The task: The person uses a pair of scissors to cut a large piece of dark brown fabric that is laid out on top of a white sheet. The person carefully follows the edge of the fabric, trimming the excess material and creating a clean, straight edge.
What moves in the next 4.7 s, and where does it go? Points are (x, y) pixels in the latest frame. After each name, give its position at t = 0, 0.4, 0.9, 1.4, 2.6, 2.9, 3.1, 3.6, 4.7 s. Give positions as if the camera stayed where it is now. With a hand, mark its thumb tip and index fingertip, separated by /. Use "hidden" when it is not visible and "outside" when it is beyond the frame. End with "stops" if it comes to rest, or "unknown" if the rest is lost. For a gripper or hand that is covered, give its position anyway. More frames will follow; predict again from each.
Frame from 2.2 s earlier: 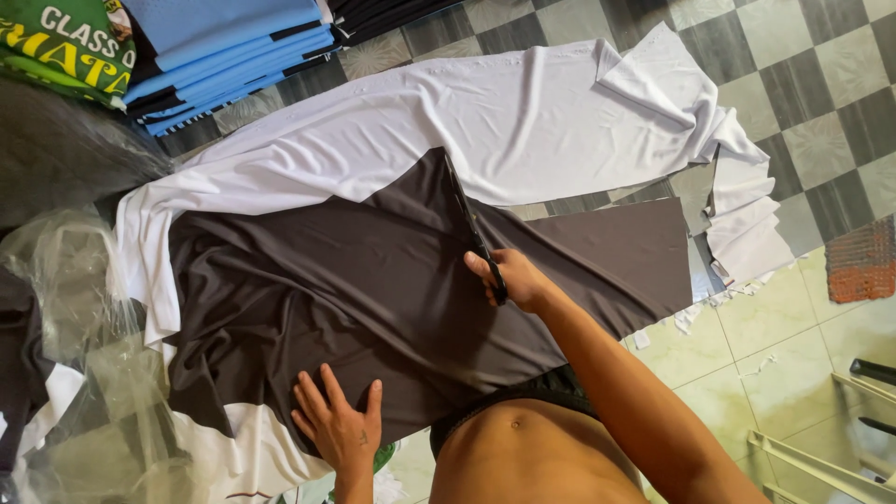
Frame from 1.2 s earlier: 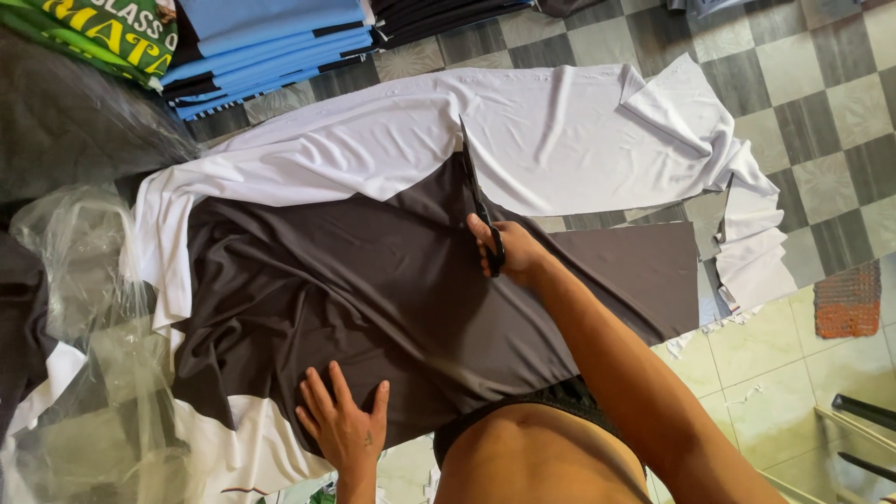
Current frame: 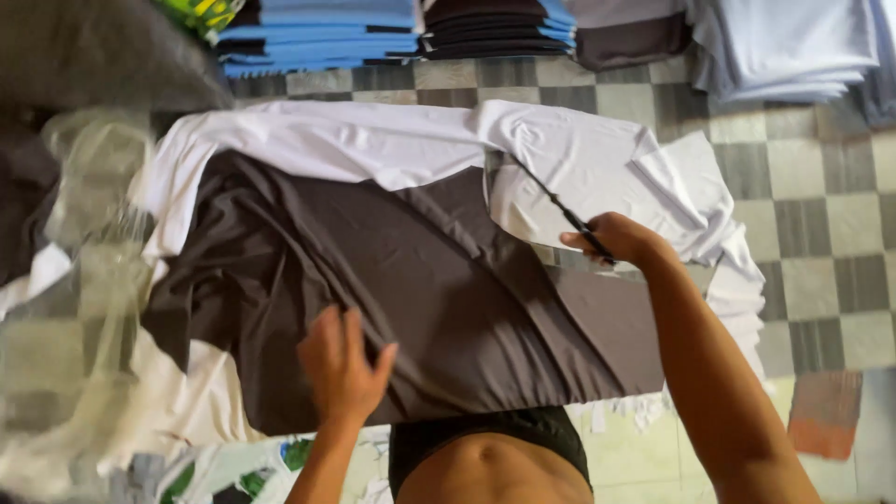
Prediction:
black scissors: (563, 210) (605, 198) (683, 273) (748, 353) (634, 312) (632, 310) (633, 312) (630, 317) (410, 174)
dark brown fabric panel with white border: (385, 273) (378, 289) (355, 331) (360, 338) (410, 341) (411, 347) (413, 358) (416, 364) (372, 361)
white fabric offcut: (644, 189) (645, 183) (678, 230) (663, 245) stops
left hand: (392, 344)/(353, 311) (516, 356)/(493, 312) (459, 356)/(417, 338) (460, 357)/(416, 337) (463, 353)/(411, 331) (470, 347)/(422, 340) (536, 356)/(489, 346) (535, 354)/(485, 343) (516, 322)/(466, 317)
right hand: (559, 239)/(591, 253) (617, 237)/(641, 237) (701, 310)/(730, 304) (777, 383)/(773, 383) (681, 327)/(682, 322) (674, 330)/(681, 317) (674, 339)/(669, 318) (666, 342)/(661, 320) (431, 214)/(440, 165)

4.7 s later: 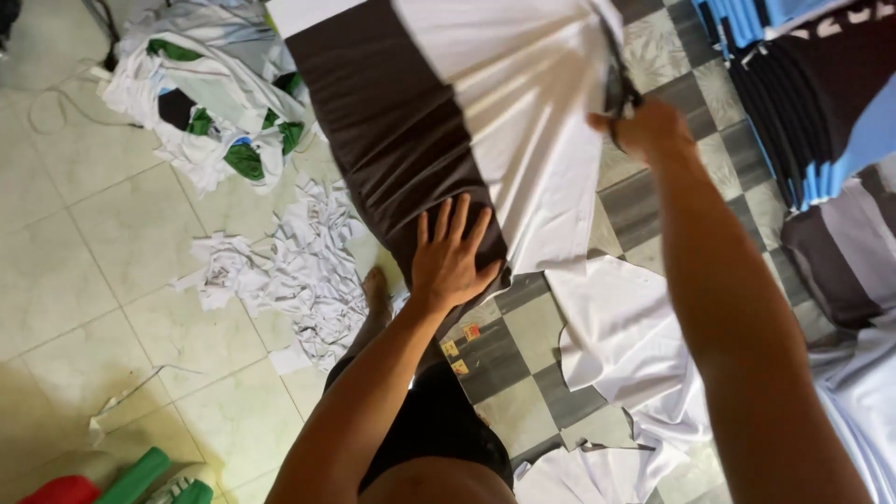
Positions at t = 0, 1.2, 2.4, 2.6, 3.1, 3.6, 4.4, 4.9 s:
black scissors: (617, 81) (706, 387) (497, 476) (501, 469) (501, 484) (500, 466) (496, 457) (499, 442)
dark brown fabric panel with white border: (406, 126) (522, 146) (512, 168) (501, 170) (490, 178) (488, 181) (492, 177) (492, 171)
left hand: (499, 262)/(487, 207) outside (481, 371)/(507, 346) (482, 367)/(501, 353) (491, 414)/(518, 400) (487, 422)/(509, 406) stops
right hand: (584, 121)/(632, 116) (683, 371)/(669, 415) outside (475, 490)/(474, 498) outside (472, 483)/(477, 496) (468, 473)/(471, 491) (471, 454)/(471, 476)

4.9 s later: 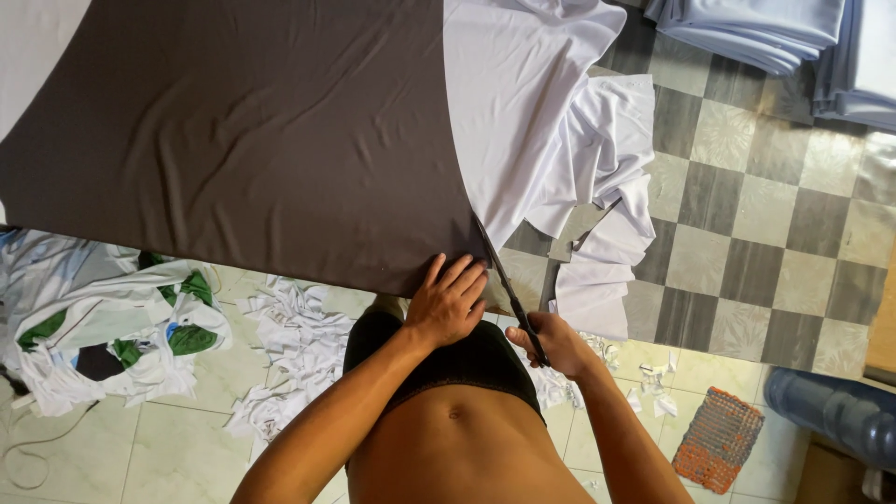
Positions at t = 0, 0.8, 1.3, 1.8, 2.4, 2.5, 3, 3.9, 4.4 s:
black scissors: (514, 301) (497, 280) (488, 263) (482, 244) (468, 210) (466, 202) (458, 181) (437, 172) (436, 179)
dark brown fabric panel with white border: (269, 133) (259, 107) (251, 100) (244, 87) (239, 76) (239, 74) (236, 62) (234, 52) (240, 63)
left hand: (485, 301)/(488, 274) (352, 231)/(344, 201) (232, 210)/(195, 179) (232, 210)/(194, 178) (227, 204)/(191, 175) (229, 203)/(192, 174) (269, 201)/(233, 157) (261, 223)/(222, 180) (259, 243)/(219, 198)
right hand: (503, 330)/(523, 342) (483, 309)/(504, 324) (471, 294)/(495, 312) (467, 270)/(486, 290) (453, 236)/(472, 261) (451, 228)/(472, 251) (440, 206)/(462, 234) (419, 190)/(441, 218) (419, 197)/(438, 226)

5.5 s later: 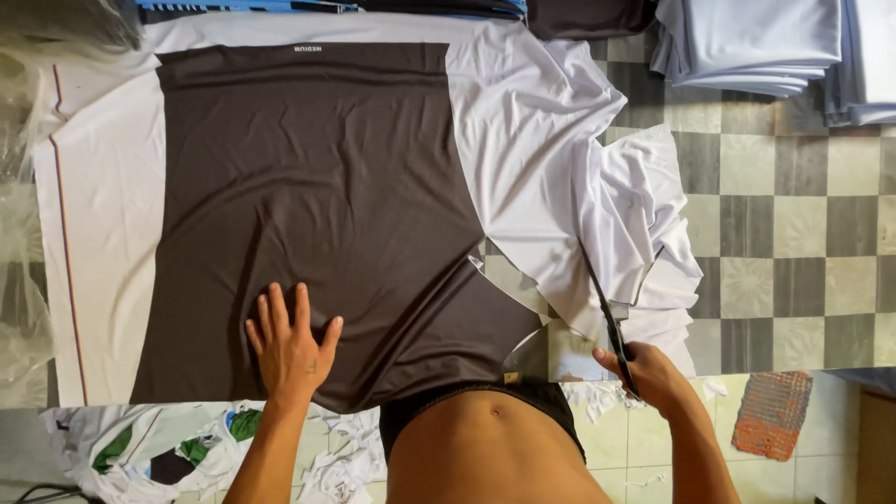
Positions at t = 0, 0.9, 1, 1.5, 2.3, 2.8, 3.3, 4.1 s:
black scissors: (608, 318) (533, 324) (541, 330) (596, 351) (557, 342) (560, 335) (531, 331) (512, 307)
left hand: (338, 321)/(300, 286) (342, 335)/(302, 303) (344, 336)/(303, 303) (343, 341)/(302, 308) (338, 341)/(295, 311) (231, 264)/(182, 244) stops
right hand: (594, 351)/(627, 373) (532, 363)/(550, 375) (543, 371)/(562, 382) (591, 385)/(608, 398) (558, 375)/(585, 395) (551, 367)/(580, 382) (531, 366)/(546, 383) (506, 336)/(523, 350)

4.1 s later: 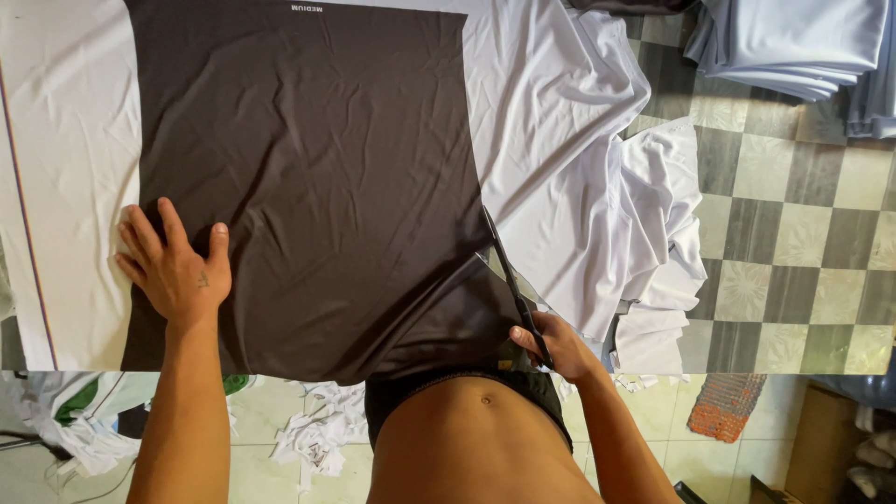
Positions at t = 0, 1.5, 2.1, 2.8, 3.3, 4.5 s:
black scissors: (518, 300) (507, 262) (500, 239) (495, 206) (488, 189) (475, 137)
dark brown fabric panel with white border: (311, 200) (311, 194) (313, 193) (308, 188) (303, 184) (300, 179)
left hand: (218, 228)/(161, 202) (218, 221)/(160, 197) (215, 217)/(157, 196) (217, 213)/(159, 192) stops
right hand: (510, 330)/(524, 344) (495, 287)/(516, 306) (489, 266)/(507, 289) (479, 229)/(501, 255) (471, 209)/(490, 236) (458, 153)/(478, 186)

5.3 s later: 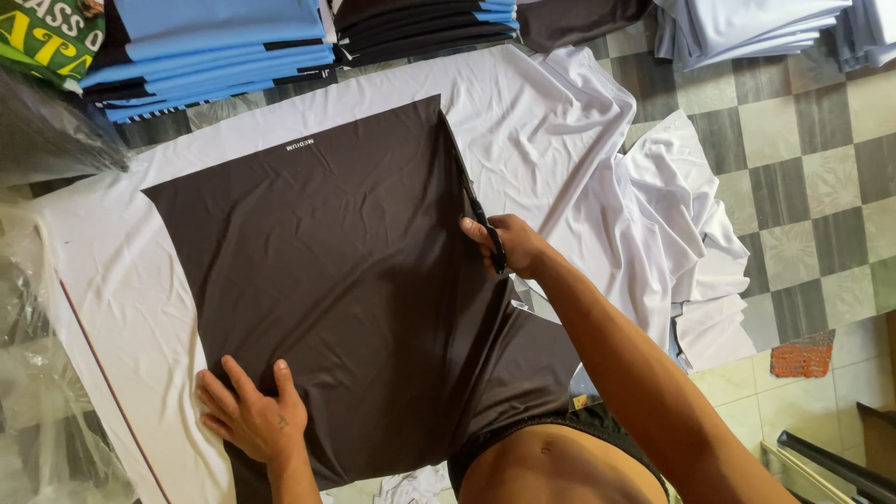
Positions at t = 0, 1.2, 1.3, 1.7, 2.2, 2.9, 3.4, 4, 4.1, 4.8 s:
black scissors: (475, 203) (451, 186) (447, 177) (437, 169) (432, 163) (435, 154) (432, 150) (438, 162) (437, 161) (443, 152)
left hand: (279, 362)/(225, 362) (277, 363)/(224, 361) (277, 363)/(223, 361) (277, 362)/(224, 360) (277, 362)/(224, 360) (277, 362)/(223, 359) (275, 362)/(222, 360) (276, 379)/(221, 375) stops
right hand: (461, 219)/(491, 241) (440, 194)/(452, 228) (437, 188)/(444, 222) (421, 174)/(428, 211) (414, 167)/(418, 205) (419, 158)/(423, 198) (414, 155)/(425, 192) (422, 167)/(431, 205) (421, 164)/(430, 201) (426, 161)/(441, 193)

